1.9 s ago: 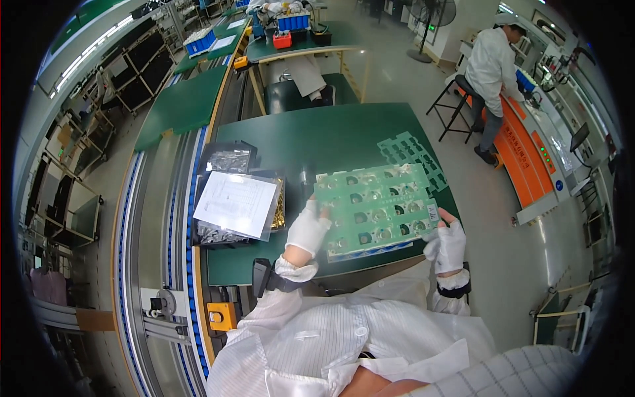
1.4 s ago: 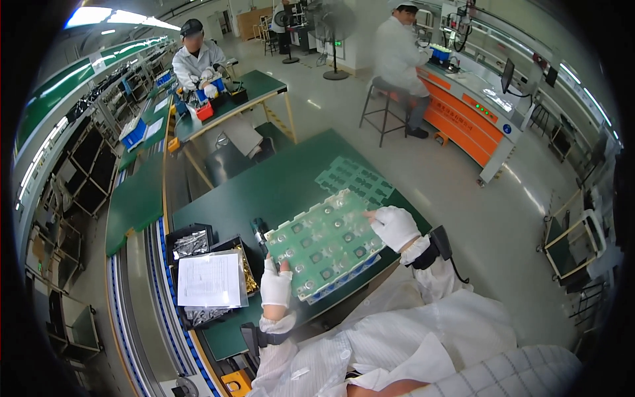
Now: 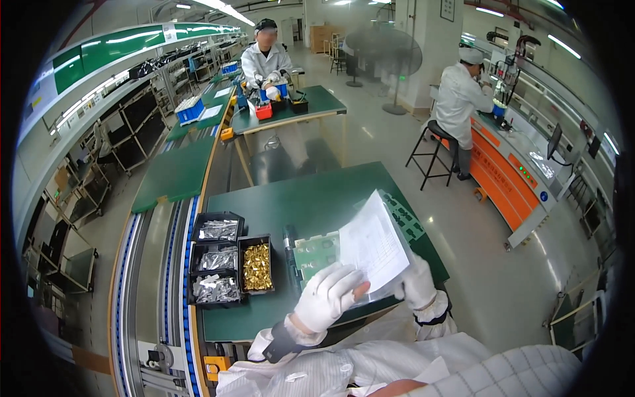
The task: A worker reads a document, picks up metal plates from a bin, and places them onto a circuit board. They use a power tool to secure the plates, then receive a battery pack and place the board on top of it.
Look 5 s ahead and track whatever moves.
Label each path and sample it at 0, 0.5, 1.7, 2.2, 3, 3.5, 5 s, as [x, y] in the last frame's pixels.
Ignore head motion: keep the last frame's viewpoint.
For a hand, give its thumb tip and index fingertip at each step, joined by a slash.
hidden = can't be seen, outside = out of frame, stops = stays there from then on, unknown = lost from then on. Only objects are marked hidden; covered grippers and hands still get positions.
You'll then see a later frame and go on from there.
white document in plastic sleeve: [376, 245] [436, 215] [406, 273] hidden hidden hidden hidden
left hand: [360, 287]/[364, 279] [356, 296]/[363, 276] [229, 272]/[225, 266] [236, 251]/[229, 245] [208, 256]/[207, 250] [231, 271]/[223, 265] [226, 246]/[224, 248]
right hand: [403, 259]/[382, 263] [447, 251]/[440, 259] [419, 245]/[416, 246] [358, 253]/[358, 253] [359, 252]/[358, 252] [379, 254]/[365, 252] [372, 255]/[365, 251]

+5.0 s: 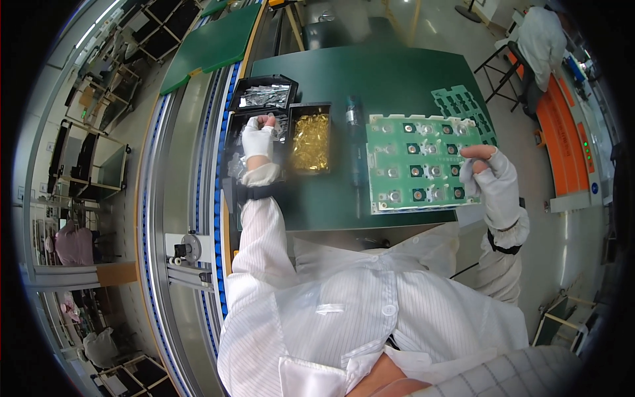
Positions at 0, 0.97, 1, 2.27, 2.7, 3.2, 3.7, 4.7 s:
bunch of silver metal plates: [271, 123] [242, 134] [241, 135] [232, 143] [231, 143] [245, 144] [287, 137] [359, 130]
left hand: [273, 116]/[270, 119] [236, 136]/[237, 127] [235, 139]/[236, 128] [224, 141]/[225, 136] [224, 140]/[227, 135] [236, 138]/[240, 138] [291, 142]/[300, 129] [355, 123]/[355, 124]
right hand: [473, 163]/[464, 154] [550, 167]/[552, 165] [551, 169]/[553, 166] [598, 249]/[606, 248] [597, 248]/[605, 250] [579, 322]/[538, 384] [450, 175]/[451, 151] [388, 118]/[389, 115]

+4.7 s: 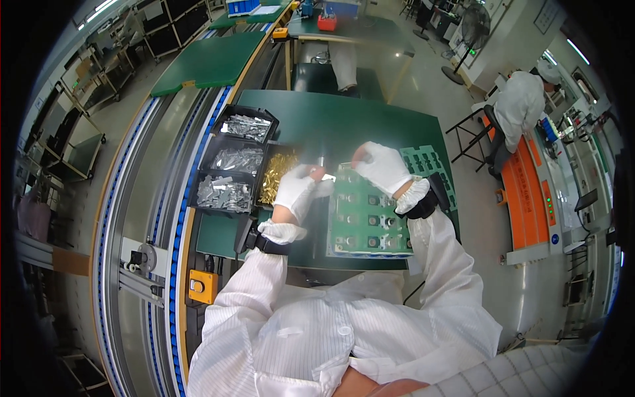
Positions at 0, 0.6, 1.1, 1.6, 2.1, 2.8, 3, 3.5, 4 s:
bunch of silver metal plates: [325, 177] [317, 191] [314, 190] [315, 202] [317, 207] [314, 208] [313, 206] [321, 205] [320, 203]
small silver metal plate: hidden hidden [314, 185] [317, 193] [316, 199] [333, 175] hidden hidden hidden
left hand: [323, 170]/[323, 171] [312, 185]/[312, 187] [329, 190]/[322, 188] [321, 198]/[319, 197] [313, 204]/[320, 202] [306, 205]/[306, 205] [305, 205]/[307, 204] [312, 205]/[315, 205] [310, 202]/[316, 202]
right hand: [354, 169]/[355, 166] [347, 174]/[349, 172] [333, 181]/[329, 177] [332, 188]/[327, 185] [327, 197]/[321, 192] [347, 179]/[346, 177] [354, 188]/[354, 186] [343, 185]/[340, 183] [350, 189]/[349, 188]

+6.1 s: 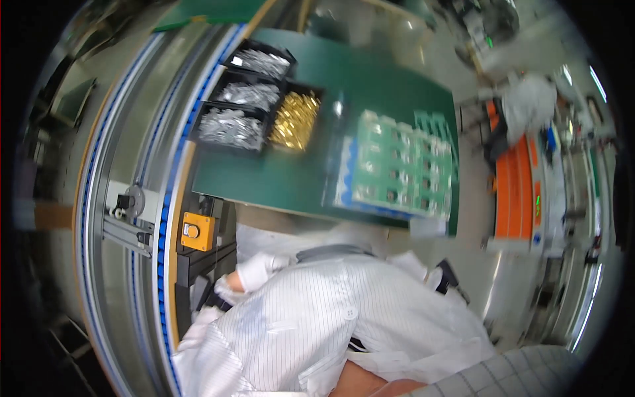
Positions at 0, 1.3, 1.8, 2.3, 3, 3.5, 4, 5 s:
left hand: [292, 279]/[294, 277] [391, 266]/[385, 262] [384, 266]/[380, 261] [360, 269]/[361, 256] [327, 252]/[330, 241] [313, 236]/[304, 231] [312, 273]/[312, 264] [329, 264]/[331, 256]
right hand: [385, 271]/[381, 268] [397, 269]/[398, 269] [404, 270]/[406, 270] [411, 273]/[413, 273] [393, 272]/[388, 265] [375, 248]/[377, 249] [366, 275]/[358, 266] [373, 275]/[367, 266]

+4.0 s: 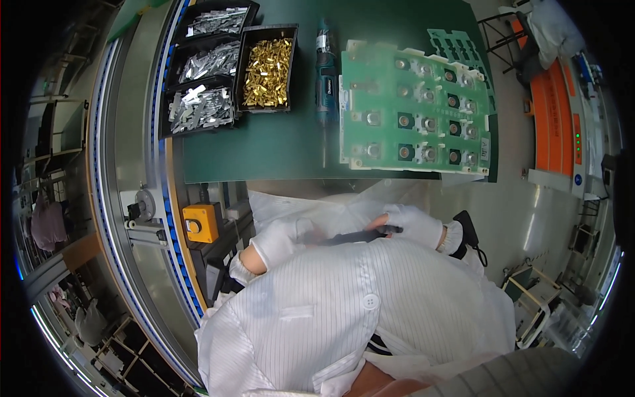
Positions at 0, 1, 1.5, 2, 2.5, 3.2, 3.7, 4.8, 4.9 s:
left hand: [319, 249]/[317, 238] [337, 235]/[339, 223] [316, 192]/[309, 187] [321, 205]/[326, 196] [329, 186]/[358, 170] [347, 97]/[358, 88] [337, 195]/[331, 195] [343, 159]/[338, 155] [346, 141]/[341, 139]
right hand: [382, 241]/[372, 230] [392, 237]/[385, 225] [354, 180]/[356, 177] [369, 196]/[360, 185] [376, 205]/[374, 190] [352, 132]/[356, 122] [370, 115]/[382, 105] [379, 114]/[386, 109] [378, 120]/[386, 116]

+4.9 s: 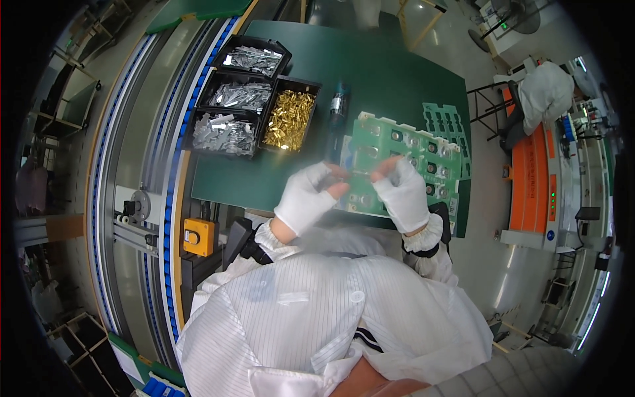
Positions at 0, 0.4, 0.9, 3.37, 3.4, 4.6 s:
left hand: [347, 189]/[343, 187] [343, 173]/[339, 168] [243, 125]/[241, 121] [358, 198]/[353, 193] [355, 196]/[350, 190] [299, 113]/[297, 111]
right hand: [373, 176]/[380, 174] [376, 170]/[374, 166] [372, 175]/[371, 170] [374, 199]/[375, 194] [375, 199]/[376, 193] [379, 186]/[378, 180]

